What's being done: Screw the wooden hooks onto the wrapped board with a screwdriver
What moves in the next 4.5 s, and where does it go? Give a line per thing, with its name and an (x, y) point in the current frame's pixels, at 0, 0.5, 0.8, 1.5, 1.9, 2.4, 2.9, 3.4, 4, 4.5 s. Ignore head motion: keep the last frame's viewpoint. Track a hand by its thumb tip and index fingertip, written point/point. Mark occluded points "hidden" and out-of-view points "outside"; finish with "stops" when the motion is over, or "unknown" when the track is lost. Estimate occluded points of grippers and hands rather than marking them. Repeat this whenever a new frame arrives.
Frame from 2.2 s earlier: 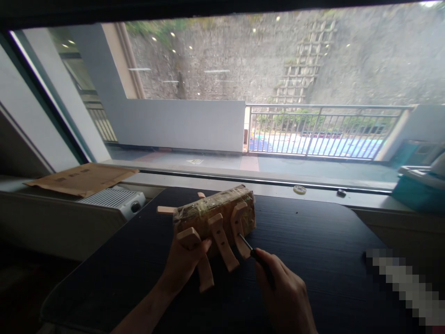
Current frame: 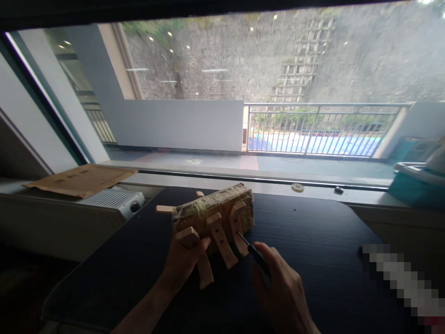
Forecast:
black-handled screwdriver: (255, 254) (259, 251) (254, 257) (253, 258) (259, 253) (257, 256) (252, 259) (255, 257) (261, 255) (264, 258)
right hand: (259, 263)/(254, 248) (259, 259)/(258, 249) (258, 266)/(252, 253) (256, 264)/(249, 252) (259, 259)/(255, 247) (257, 262)/(253, 251) (254, 266)/(244, 258) (257, 263)/(252, 251) (263, 260)/(261, 249) (266, 266)/(265, 255)

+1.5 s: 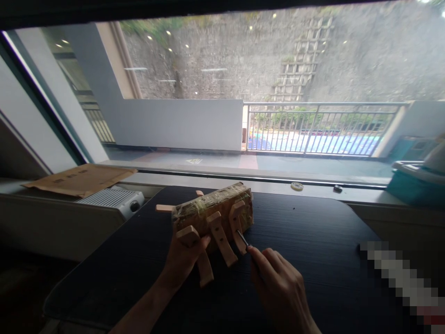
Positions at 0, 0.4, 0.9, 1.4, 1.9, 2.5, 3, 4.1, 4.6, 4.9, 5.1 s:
black-handled screwdriver: (252, 256) (258, 251) (256, 254) (252, 257) (255, 255) (260, 253) (263, 256) (260, 254) (263, 253) (254, 258) (258, 256)
right hand: (256, 262)/(248, 249) (258, 257)/(254, 245) (257, 260)/(253, 249) (253, 264)/(244, 256) (256, 260)/(252, 249) (262, 258)/(261, 246) (265, 263)/(264, 253) (261, 262)/(259, 251) (262, 258)/(259, 250) (256, 263)/(251, 251) (258, 262)/(254, 251)

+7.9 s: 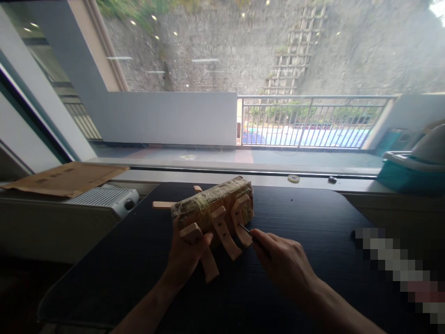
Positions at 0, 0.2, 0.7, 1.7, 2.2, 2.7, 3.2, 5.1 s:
black-handled screwdriver: (257, 241) (259, 239) (257, 250) (260, 249) (257, 248) (253, 245) (254, 248) (260, 248)
left hand: (212, 233)/(202, 236) (211, 232)/(201, 230) (204, 224)/(194, 214) (204, 223)/(194, 214) (205, 223)/(194, 214) (205, 225)/(197, 215) (208, 232)/(199, 218) unknown
right hand: (259, 243)/(250, 233) (258, 244)/(250, 233) (269, 255)/(253, 244) (265, 254)/(254, 246) (263, 252)/(252, 246) (261, 248)/(246, 241) (259, 250)/(246, 243) (271, 258)/(251, 239)

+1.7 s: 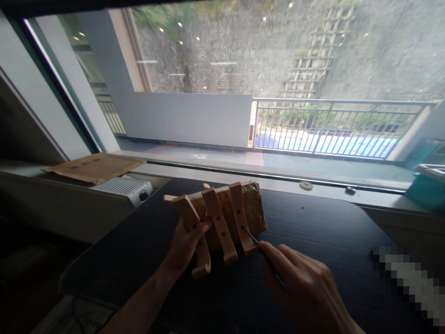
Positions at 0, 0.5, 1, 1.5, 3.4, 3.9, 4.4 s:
black-handled screwdriver: (265, 254) (262, 252) (258, 248) (259, 252) (265, 253) (265, 254) (270, 253)
left hand: (211, 220)/(201, 210) (211, 220)/(202, 211) (211, 222)/(204, 212) (214, 230)/(206, 215) unknown
right hand: (271, 260)/(260, 250) (269, 258)/(257, 249) (266, 252)/(251, 243) (264, 255)/(251, 245) (276, 265)/(256, 242) stops

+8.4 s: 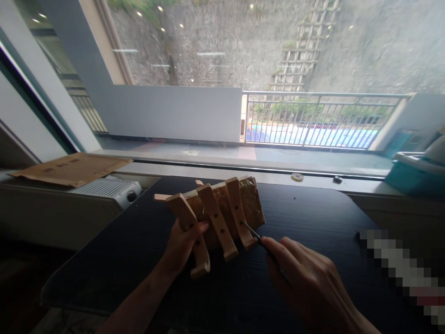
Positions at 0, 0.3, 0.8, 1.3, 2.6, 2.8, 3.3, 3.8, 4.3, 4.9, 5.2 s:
black-handled screwdriver: (266, 249) (266, 249) (261, 250) (270, 251) (267, 251) (270, 246) (269, 249) (264, 248) (267, 247) (270, 240) (271, 251)
left hand: (208, 221)/(202, 212) (209, 221)/(202, 213) (212, 225)/(202, 215) (215, 233)/(210, 229) (219, 235)/(207, 233) (219, 236)/(206, 233) unknown
right hand: (276, 256)/(262, 246) (275, 257)/(260, 246) (276, 262)/(255, 245) (272, 261)/(262, 242) (271, 252)/(260, 238) (268, 250)/(262, 237) (269, 250)/(261, 241) (274, 256)/(256, 240) (272, 253)/(260, 235) (270, 246)/(262, 233) (273, 261)/(261, 241)

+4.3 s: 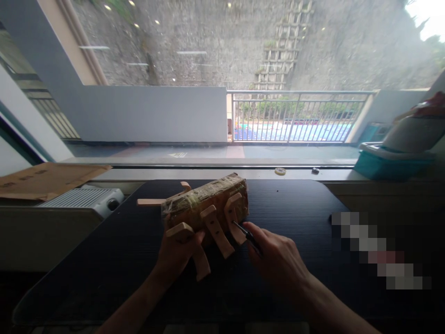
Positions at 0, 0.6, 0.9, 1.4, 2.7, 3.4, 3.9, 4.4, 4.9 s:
black-handled screwdriver: (250, 238) (251, 231) (251, 240) (248, 240) (258, 235) (242, 243) (251, 247) (252, 244) (255, 240)
left hand: (204, 233)/(194, 231) (198, 225)/(191, 223) (192, 216)/(190, 213) (189, 210)/(192, 208) (192, 215)/(190, 212) (198, 228)/(191, 218) (190, 195)/(194, 169) (226, 213)/(225, 193) (226, 210)/(226, 196)
right hand: (254, 243)/(243, 228) (251, 236)/(244, 226) (253, 248)/(242, 232) (251, 246)/(239, 232) (258, 248)/(251, 234) (247, 249)/(236, 242) (255, 253)/(245, 240) (261, 250)/(248, 236) (258, 241)/(248, 234)

